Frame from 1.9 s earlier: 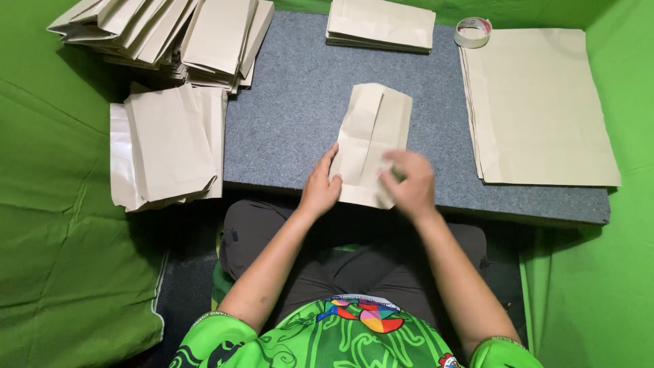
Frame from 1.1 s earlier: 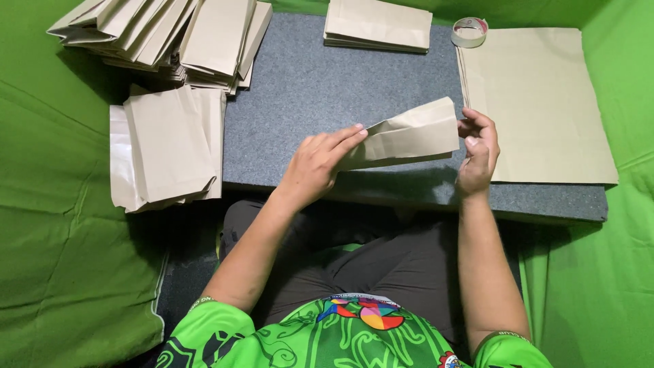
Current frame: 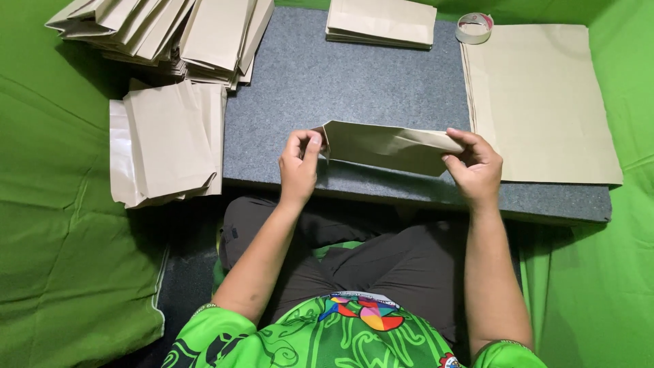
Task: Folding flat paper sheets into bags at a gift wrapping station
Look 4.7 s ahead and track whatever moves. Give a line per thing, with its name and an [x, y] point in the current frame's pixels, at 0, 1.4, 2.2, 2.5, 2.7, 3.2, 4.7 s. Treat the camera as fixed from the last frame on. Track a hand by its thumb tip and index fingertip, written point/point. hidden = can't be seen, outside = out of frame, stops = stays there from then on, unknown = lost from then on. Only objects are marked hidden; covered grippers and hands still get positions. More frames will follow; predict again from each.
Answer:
beige folded paper bag: [388, 147] [368, 123] [336, 128] [360, 141] [363, 158] [359, 143] [353, 143]
left hand: [317, 137]/[316, 137] [384, 204]/[383, 207] [323, 168]/[338, 191] [325, 176]/[336, 186] [320, 176]/[329, 182] [315, 155]/[319, 163] [302, 137]/[310, 139]
right hand: [445, 156]/[453, 131] [408, 169]/[415, 152] [341, 218]/[346, 183] [409, 145]/[417, 131] [416, 141]/[433, 110] [400, 172]/[414, 135] [420, 143]/[433, 117]

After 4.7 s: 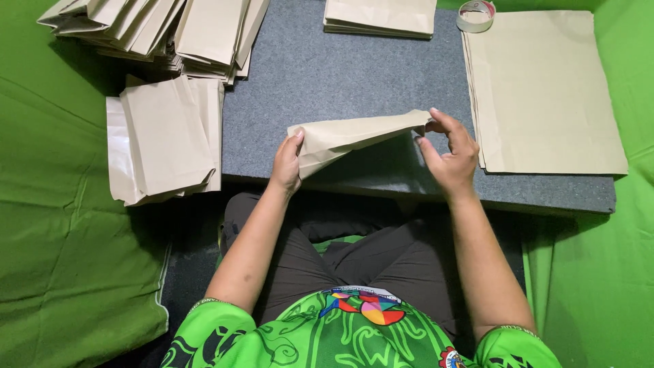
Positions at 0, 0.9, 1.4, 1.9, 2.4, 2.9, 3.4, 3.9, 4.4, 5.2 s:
beige folded paper bag: [353, 139] [353, 146] [357, 150] [360, 149] [360, 134] [360, 133] [366, 131] [360, 133] stops
left hand: [301, 133]/[309, 135] [297, 139]/[309, 146] [305, 144]/[316, 151] [310, 146]/[320, 154] [324, 160]/[307, 140] [314, 155]/[295, 120] [313, 156]/[317, 137] [315, 160]/[313, 141] stops
right hand: [421, 138]/[433, 111] [413, 154]/[424, 126] [409, 160]/[417, 128] [409, 160]/[426, 128] [400, 162]/[424, 129] [398, 162]/[416, 140] [405, 158]/[424, 138] [404, 166]/[421, 142] [402, 167]/[415, 145] [408, 159]/[417, 142]

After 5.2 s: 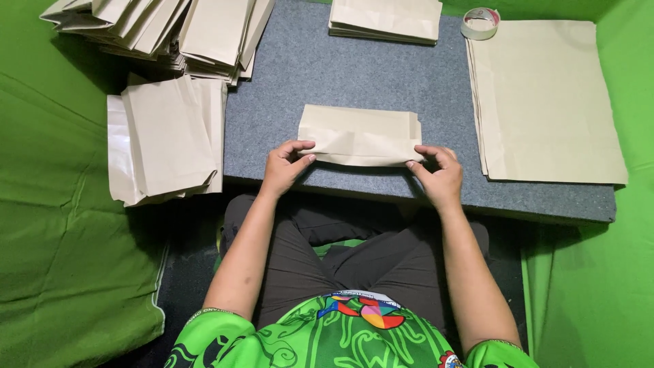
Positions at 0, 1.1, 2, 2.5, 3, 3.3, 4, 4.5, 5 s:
beige folded paper bag: [360, 135] [362, 134] [372, 131] [372, 131] [372, 132] [371, 132] [360, 124] [352, 102] [371, 127]
left hand: [315, 159]/[312, 143] [314, 160]/[312, 142] [313, 157]/[319, 144] [314, 158]/[320, 149] [317, 159]/[320, 148] [321, 156]/[306, 136] [327, 160]/[317, 141] [367, 188]/[338, 155] [369, 186]/[347, 156]
right hand: [410, 163]/[420, 147] [417, 164]/[417, 152] [424, 167]/[421, 156] [425, 167]/[423, 156] [425, 167]/[423, 157] [425, 169]/[423, 162] [389, 170]/[393, 163] [391, 159]/[393, 153] [366, 183]/[359, 186]

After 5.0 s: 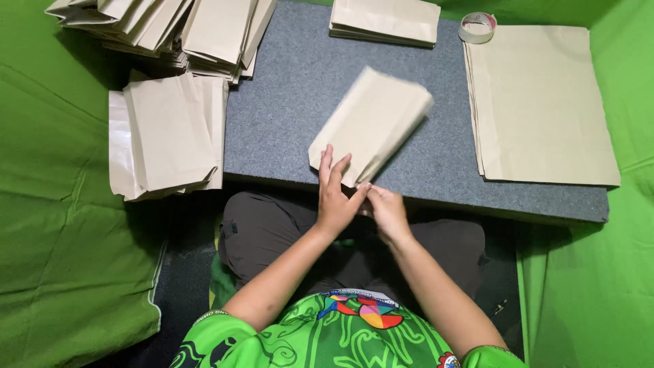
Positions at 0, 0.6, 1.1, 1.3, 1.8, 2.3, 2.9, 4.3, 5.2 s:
beige folded paper bag: [371, 127] [385, 138] [378, 136] [375, 134] [373, 130] [371, 130] [372, 131] [367, 129] [372, 122]
left hand: [369, 185]/[348, 155] [351, 191]/[340, 163] [336, 177]/[335, 150] [334, 173]/[337, 149] [325, 159]/[331, 138] [320, 157]/[326, 137] [317, 156]/[325, 137] [312, 147]/[307, 125] [307, 121]/[299, 100]
right hand: [365, 182]/[359, 185] [445, 154]/[461, 132] [428, 161]/[440, 138] [429, 162]/[441, 137] [421, 161]/[431, 135] [415, 161]/[427, 135] [418, 166]/[436, 131] [419, 153]/[441, 117] [425, 137]/[452, 102]

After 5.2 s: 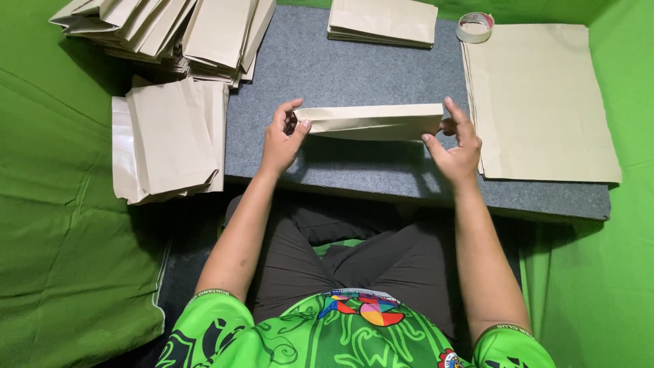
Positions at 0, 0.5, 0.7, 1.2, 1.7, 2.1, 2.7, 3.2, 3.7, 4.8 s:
beige folded paper bag: [370, 122] [369, 129] [370, 131] [368, 133] [370, 134] [370, 140] [373, 138] [374, 136] [371, 136] [360, 129]
left hand: [306, 122]/[298, 101] [306, 120]/[297, 97] [306, 120]/[298, 97] [304, 119]/[296, 99] [322, 133]/[318, 110] [308, 134]/[316, 116] [315, 146]/[327, 120] [342, 144]/[332, 118] [370, 147]/[373, 132] [362, 148]/[362, 148]
right hand: [423, 136]/[449, 100] [428, 141]/[445, 108] [426, 141]/[450, 104] [426, 144]/[437, 118] [426, 142]/[433, 122] [423, 151]/[429, 132] [421, 152]/[425, 132] [422, 150]/[421, 135] [419, 153]/[418, 137] [414, 162]/[423, 148]

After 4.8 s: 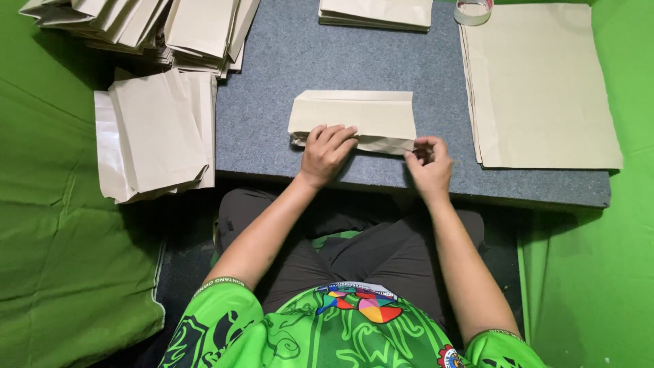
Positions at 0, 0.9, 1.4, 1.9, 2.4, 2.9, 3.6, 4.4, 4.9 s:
beige folded paper bag: [354, 121] [357, 115] stops
left hand: [356, 140]/[355, 140] [330, 137]/[333, 133] [310, 131]/[310, 134] [305, 135]/[304, 130] [302, 133]/[305, 131] [302, 132]/[305, 131] [296, 132]/[293, 113] [298, 134]/[299, 128] [297, 135]/[295, 130]
right hand: [410, 153]/[419, 139] [400, 159]/[398, 140] [405, 155]/[399, 149] [383, 154]/[406, 140] [406, 153]/[403, 149] [377, 150]/[380, 138] [365, 139]/[367, 140] [372, 141]/[371, 143] [372, 142]/[370, 143]

